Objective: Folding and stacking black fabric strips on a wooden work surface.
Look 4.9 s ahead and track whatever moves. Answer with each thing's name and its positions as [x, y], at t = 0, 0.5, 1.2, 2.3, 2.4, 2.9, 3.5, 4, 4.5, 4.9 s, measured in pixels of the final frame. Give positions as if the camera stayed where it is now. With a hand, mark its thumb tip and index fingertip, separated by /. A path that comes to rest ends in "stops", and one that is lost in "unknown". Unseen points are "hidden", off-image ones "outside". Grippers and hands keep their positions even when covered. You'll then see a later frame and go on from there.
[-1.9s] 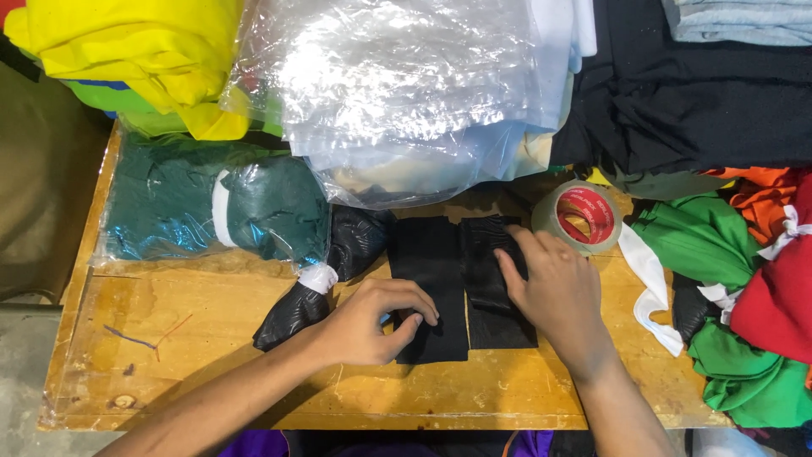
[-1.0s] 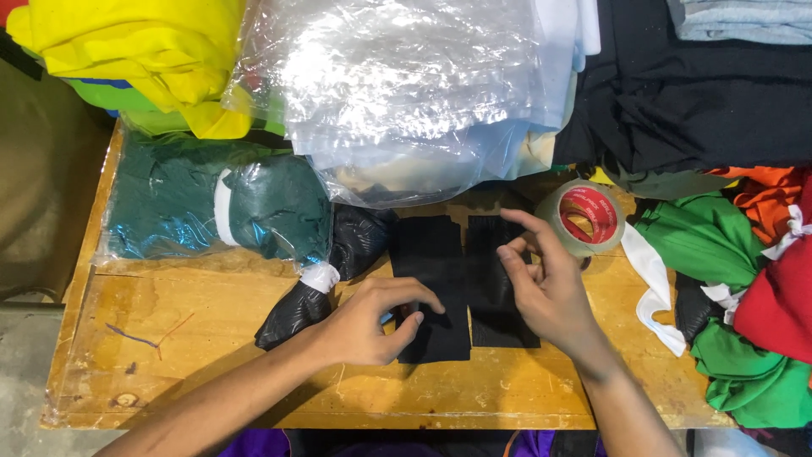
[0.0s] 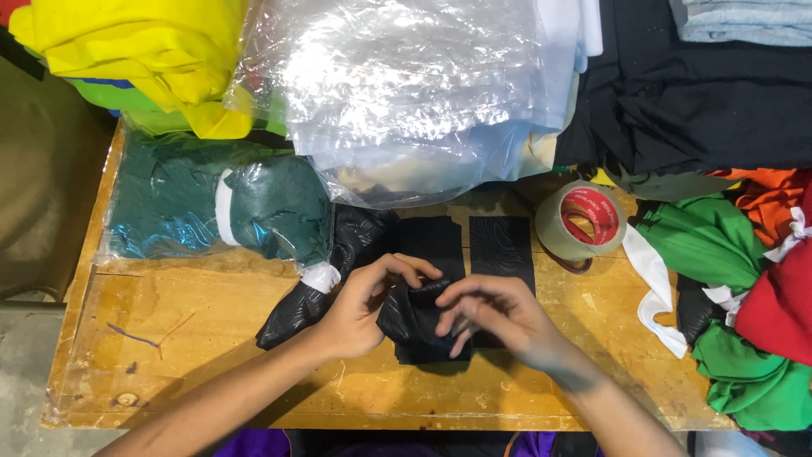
black fabric strip: [419, 317] [425, 326] [432, 324] [423, 312] [424, 312] [455, 277] [470, 344] [492, 340] [505, 285] [504, 285]
left hand: [419, 301]/[415, 289] [401, 325]/[420, 346] [411, 316]/[425, 304] [404, 301]/[442, 263] [405, 303]/[443, 250] [412, 325]/[439, 255] [422, 332]/[445, 297] [450, 339]/[474, 302] [475, 264]/[483, 231] [475, 254]/[474, 225]
right hand: [460, 306]/[438, 308] [444, 301]/[437, 274] [472, 284]/[471, 264] [448, 301]/[451, 237] [450, 298]/[459, 234] [497, 269]/[502, 272] [485, 322]/[472, 330] [513, 322]/[489, 317] [519, 257]/[513, 234] [515, 254]/[515, 229]

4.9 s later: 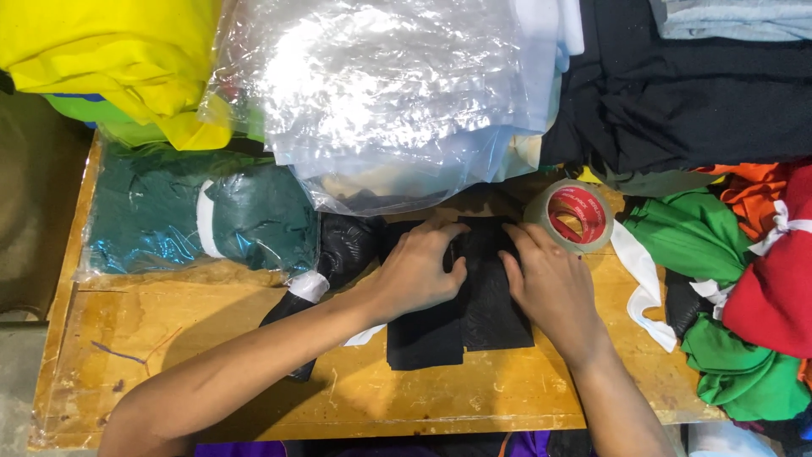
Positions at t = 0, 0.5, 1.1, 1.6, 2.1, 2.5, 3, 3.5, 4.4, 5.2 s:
black fabric strip: [425, 317] [425, 317] [425, 317] [425, 317] [418, 288] [417, 309] [451, 269] [487, 299] [479, 289] [481, 287]
left hand: [464, 257]/[464, 227] [469, 284]/[469, 245] [445, 302]/[449, 249] [453, 359]/[440, 314] [447, 331]/[436, 330] [419, 274]/[431, 294] [399, 263]/[404, 216] [462, 391]/[487, 362] [472, 377]/[495, 350] [472, 416]/[503, 410]
right hand: [505, 255]/[505, 229] [497, 265]/[506, 248] [484, 278]/[492, 241] [458, 280]/[459, 261] [457, 283]/[458, 266] [441, 319]/[438, 287] [500, 268]/[494, 253] [512, 249]/[506, 237] [480, 236]/[482, 224] [494, 228]/[489, 204]

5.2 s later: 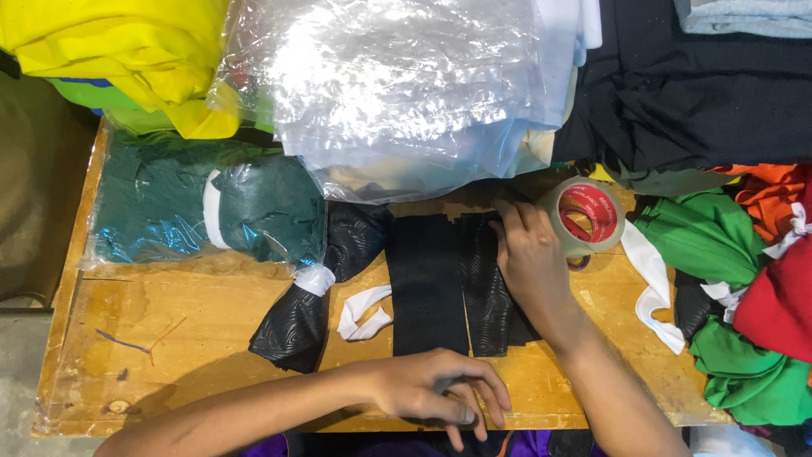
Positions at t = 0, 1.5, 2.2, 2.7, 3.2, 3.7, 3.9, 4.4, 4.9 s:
black fabric strip: [428, 286] [435, 291] [511, 335] [501, 306] [501, 291] [503, 287] [501, 288] stops
left hand: [478, 417]/[509, 410] [430, 264]/[441, 259] [485, 300]/[485, 309] [475, 248]/[476, 248] [481, 226]/[479, 225] [481, 213]/[473, 210] [476, 214]/[469, 219] [458, 327]/[451, 301] [434, 340]/[420, 339]
right hand: [501, 226]/[497, 202] [455, 281]/[443, 274] [520, 297]/[504, 313] [521, 274]/[513, 289] [526, 256]/[520, 260] [525, 254]/[530, 235] [500, 255]/[507, 228] [465, 274]/[462, 261] [461, 279]/[458, 267]

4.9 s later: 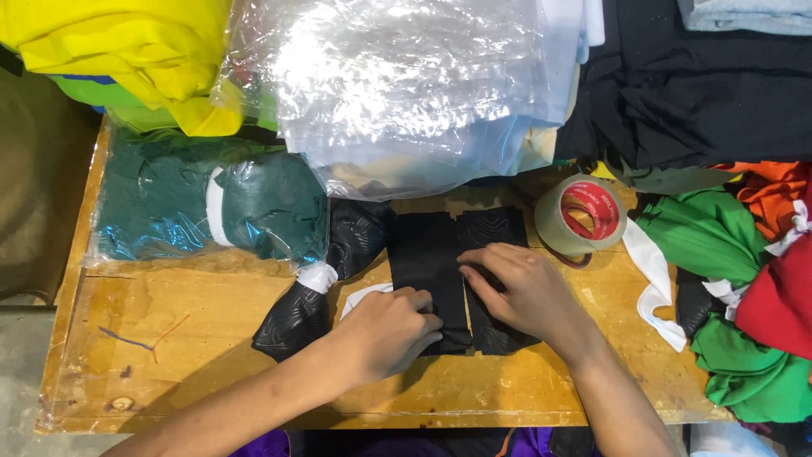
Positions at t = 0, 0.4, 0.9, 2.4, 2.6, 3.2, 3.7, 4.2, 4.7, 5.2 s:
black fabric strip: [429, 282] [441, 289] [503, 280] [506, 317] [504, 306] [499, 285] stops
black fabric strip: hidden hidden [427, 294] [427, 294] [427, 294] [427, 294] [427, 294] [427, 276] [428, 277] [482, 263]
left hand: [437, 335]/[423, 334] [426, 283]/[428, 291] [509, 245]/[507, 260] [488, 275]/[486, 285] [469, 246]/[465, 267] [462, 233]/[447, 241] [445, 267]/[437, 246] [431, 329]/[430, 329] [434, 309]/[427, 310] [480, 247]/[477, 246]
right hand: [463, 274]/[461, 262] [464, 289]/[446, 264] [522, 264]/[523, 264] [512, 272]/[513, 287] [520, 256]/[525, 272] [513, 239]/[524, 228] [475, 262]/[478, 246] [461, 269]/[461, 259] [460, 272]/[451, 258] [487, 257]/[486, 243]

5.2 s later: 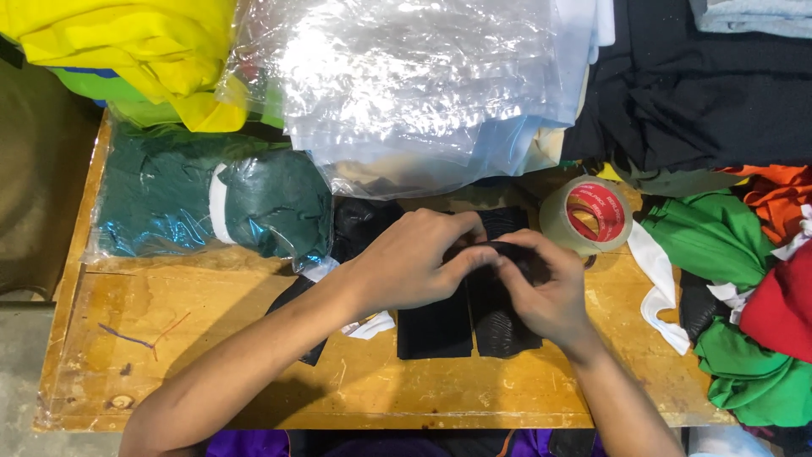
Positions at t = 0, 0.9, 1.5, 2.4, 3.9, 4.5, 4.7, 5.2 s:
black fabric strip: [495, 267] [526, 312] [537, 376] [507, 293] [501, 285] stops
black fabric strip: [433, 317] [433, 317] [433, 317] [433, 317] [430, 279] [440, 283] [471, 270] [501, 267]
left hand: [487, 248]/[482, 247] [498, 285]/[490, 318] [496, 361]/[480, 396] [465, 240]/[449, 257] [425, 325]/[439, 329] [431, 280]/[439, 267] [458, 261]/[466, 262] [501, 271]/[509, 249]
right hand: [492, 258]/[491, 244] [527, 284]/[511, 297] [522, 347]/[533, 354] [509, 238]/[512, 232] [472, 249]/[470, 236] [473, 280]/[450, 254] [474, 265]/[474, 244] [531, 251]/[524, 245]

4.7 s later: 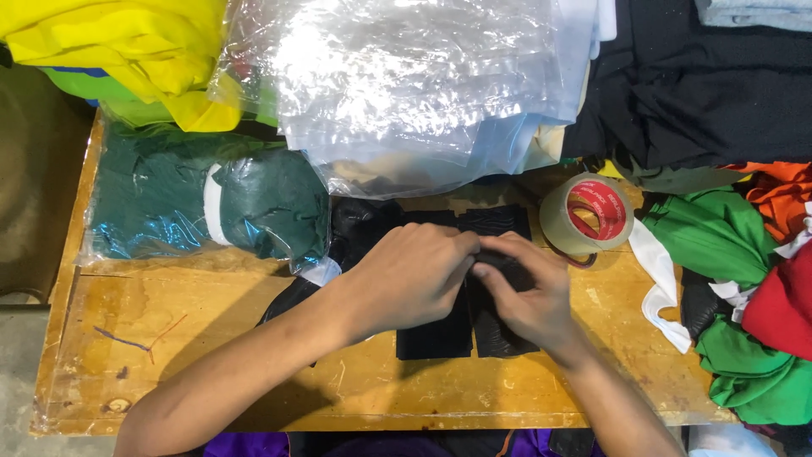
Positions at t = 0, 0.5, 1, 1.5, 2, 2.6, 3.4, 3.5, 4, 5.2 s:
black fabric strip: [472, 273] [502, 270] [535, 314] [514, 315] [522, 375] [508, 324] [505, 295] [505, 293] [506, 295] [499, 271]
black fabric strip: hidden [427, 274] [427, 274] [427, 274] [427, 274] [427, 274] [427, 274] [427, 274] [427, 274] [549, 365]
left hand: [458, 263]/[466, 263] [502, 273]/[510, 250] [521, 324]/[534, 324] [496, 292]/[497, 296] [517, 355]/[537, 353] [480, 264]/[481, 263] [471, 238]/[478, 228] [470, 239]/[477, 230] [473, 247]/[479, 239] [537, 365]/[535, 347]
right hand: [474, 266]/[475, 245] [532, 251]/[525, 246] [543, 288]/[532, 289] [512, 285]/[509, 298] [525, 346]/[535, 353] [519, 263]/[512, 264] [512, 233]/[514, 228] [513, 236]/[515, 226] [518, 239]/[515, 227] [555, 353]/[561, 351]

